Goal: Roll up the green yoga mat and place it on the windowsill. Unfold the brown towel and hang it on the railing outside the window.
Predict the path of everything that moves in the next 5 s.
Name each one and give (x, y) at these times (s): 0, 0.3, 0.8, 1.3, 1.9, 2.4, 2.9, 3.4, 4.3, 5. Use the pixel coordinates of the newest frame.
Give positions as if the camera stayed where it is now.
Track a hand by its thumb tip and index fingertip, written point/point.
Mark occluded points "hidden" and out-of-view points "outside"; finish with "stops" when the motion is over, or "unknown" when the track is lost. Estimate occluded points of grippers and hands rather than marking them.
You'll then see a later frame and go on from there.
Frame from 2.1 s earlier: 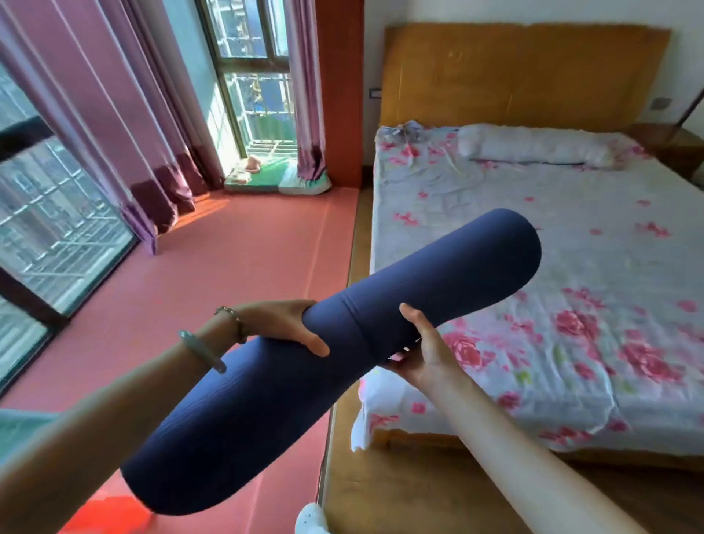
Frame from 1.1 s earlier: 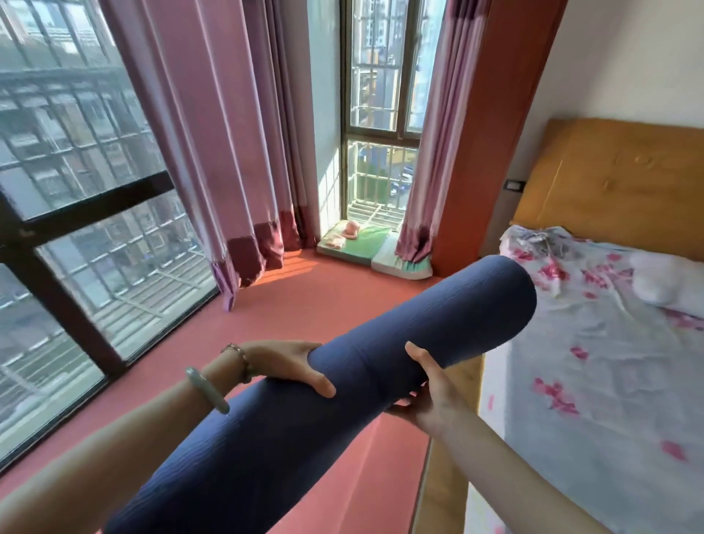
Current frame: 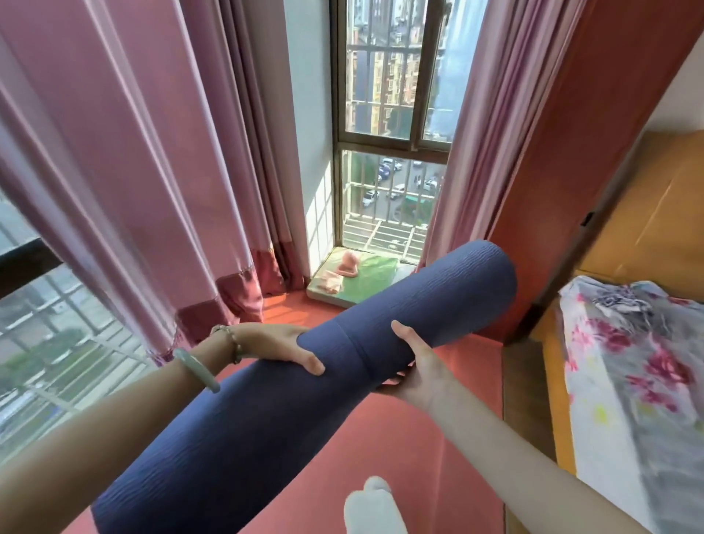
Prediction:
blue and green yoga mat: (339, 361) (354, 255) (346, 191) (354, 165) (373, 202) (383, 249) (386, 272) (386, 274) (390, 225) (390, 225)
left hand: (325, 372)/(337, 355) (346, 263)/(353, 259) (342, 194)/(346, 199) (350, 164)/(353, 170) (369, 199)/(371, 203) (381, 244)/(378, 248) (382, 267)/(381, 271) (382, 267)/(378, 271) (384, 174)/(383, 168) (410, 109)/(419, 96)
right hand: (383, 326)/(383, 337) (383, 236)/(384, 251) (369, 179)/(371, 194) (373, 160)/(374, 171) (384, 191)/(387, 201) (394, 242)/(394, 247) (395, 263)/(396, 268) (394, 263)/(398, 275) (397, 174)/(411, 168) (424, 116)/(443, 98)

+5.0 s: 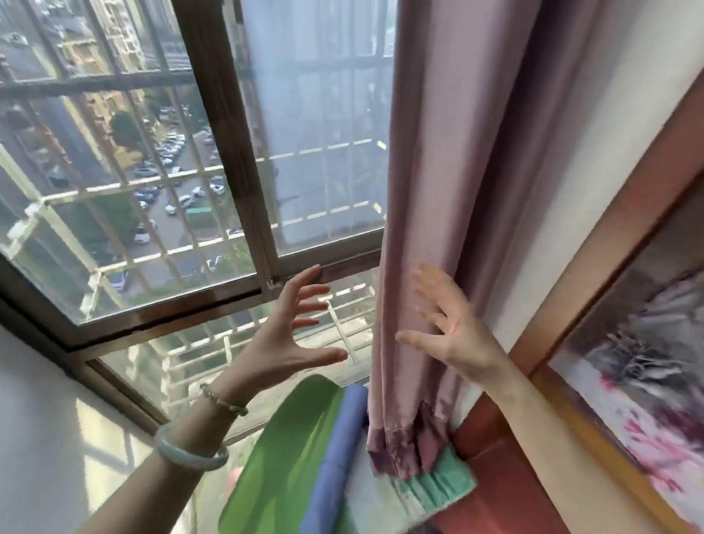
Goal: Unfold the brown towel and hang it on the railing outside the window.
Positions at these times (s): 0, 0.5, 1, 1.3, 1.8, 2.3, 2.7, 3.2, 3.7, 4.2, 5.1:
left hand: (349, 355)/(321, 266) outside unknown
right hand: (393, 339)/(414, 263) outside unknown

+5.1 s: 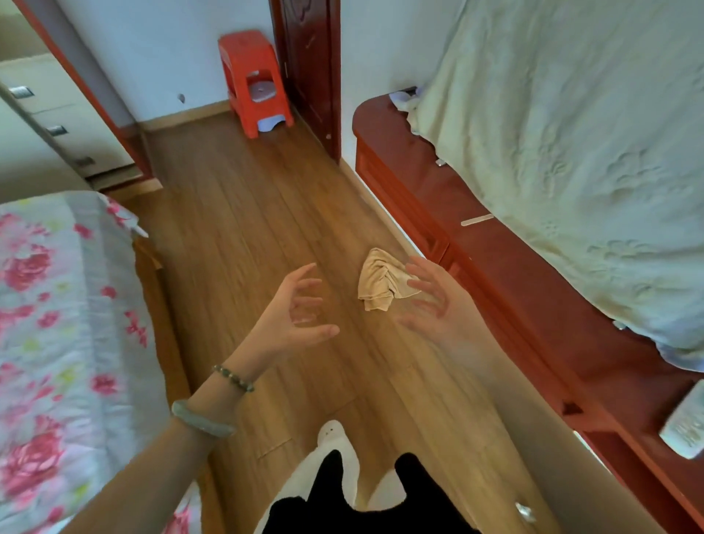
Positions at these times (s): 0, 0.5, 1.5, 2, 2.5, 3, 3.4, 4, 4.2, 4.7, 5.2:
brown towel: (384, 279) (384, 279) (384, 279) (384, 279) (355, 275) (323, 214) (345, 174) (406, 265) (434, 330) outside outside
left hand: (341, 328)/(316, 262) (327, 224)/(315, 187) (341, 279)/(345, 269) (355, 300)/(363, 291) (341, 254)/(342, 254) (315, 172)/(317, 172) (335, 121)/(341, 123) (469, 203)/(474, 206) (530, 295)/(532, 295) outside outside
right hand: (391, 319)/(406, 257) (363, 219)/(378, 189) (357, 282)/(362, 273) (368, 300)/(369, 291) (357, 259)/(356, 258) (336, 187)/(334, 186) (359, 130)/(359, 127) (471, 200)/(492, 191) (470, 331)/(505, 338) outside unknown

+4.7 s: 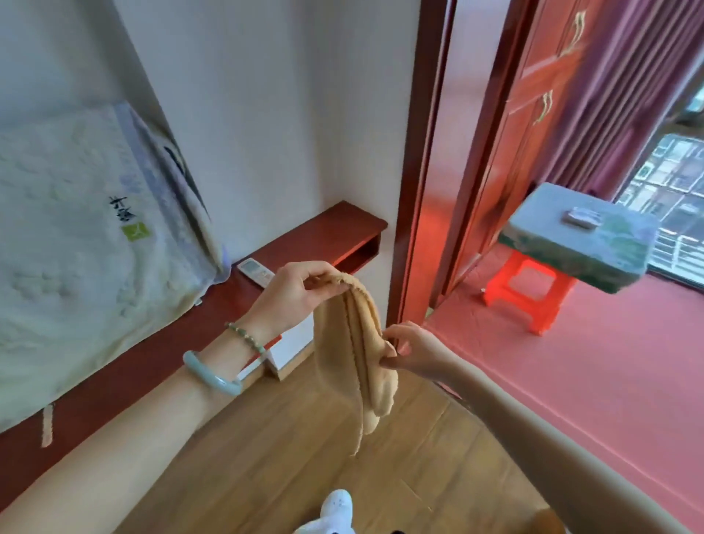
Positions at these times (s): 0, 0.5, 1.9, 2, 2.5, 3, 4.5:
brown towel: (354, 355) (484, 299) outside outside outside outside outside
left hand: (350, 286)/(348, 290) (451, 258)/(457, 251) outside outside outside outside outside
right hand: (380, 365)/(376, 340) (520, 269)/(526, 259) outside outside outside outside outside

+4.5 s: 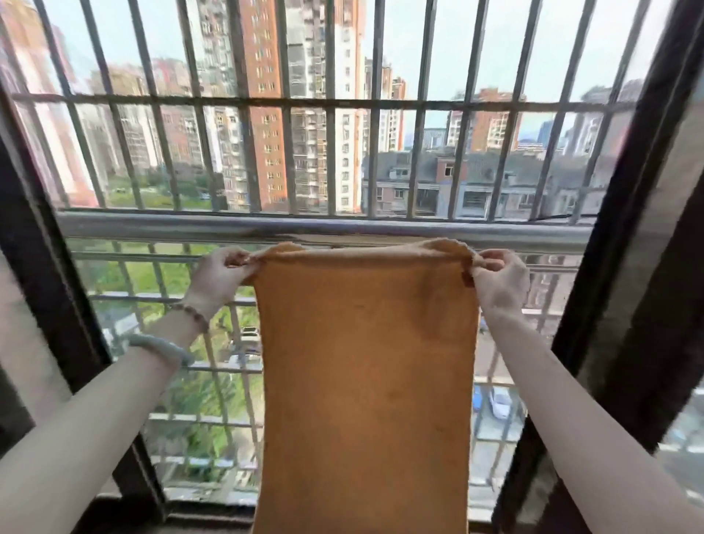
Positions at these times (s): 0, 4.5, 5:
brown towel: (365, 391) (408, 360) (411, 334)
left hand: (261, 262)/(259, 261) (335, 348)/(338, 345) (330, 378)/(332, 377)
right hand: (472, 262)/(475, 257) (484, 377)/(481, 374) (484, 406)/(486, 413)

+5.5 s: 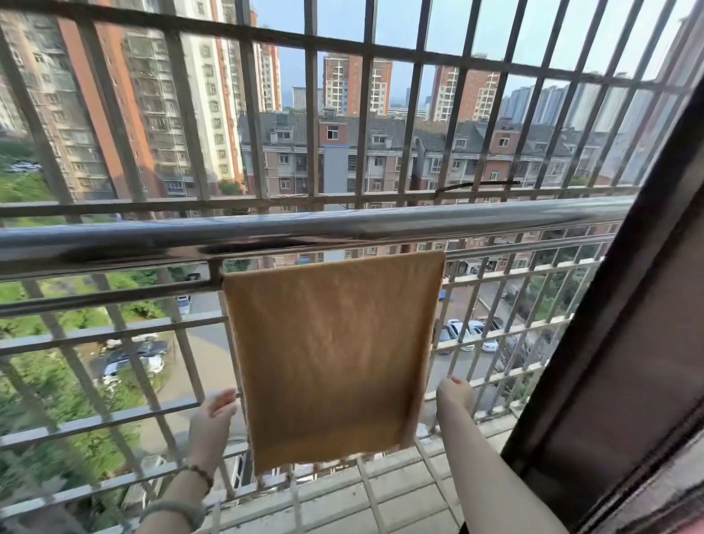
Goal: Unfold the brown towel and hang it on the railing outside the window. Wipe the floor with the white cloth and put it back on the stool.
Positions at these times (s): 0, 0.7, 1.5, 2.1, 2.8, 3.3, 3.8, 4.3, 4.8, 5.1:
brown towel: (333, 358) (333, 337) (334, 333) (338, 350) (338, 350) hidden hidden hidden hidden hidden
left hand: (235, 407)/(237, 395) (229, 297)/(222, 293) (243, 312)/(226, 306) (195, 392)/(135, 302) unknown
right hand: (444, 384)/(441, 381) (447, 260)/(443, 260) (437, 284)/(461, 271) (339, 344)/(372, 277) outside unknown

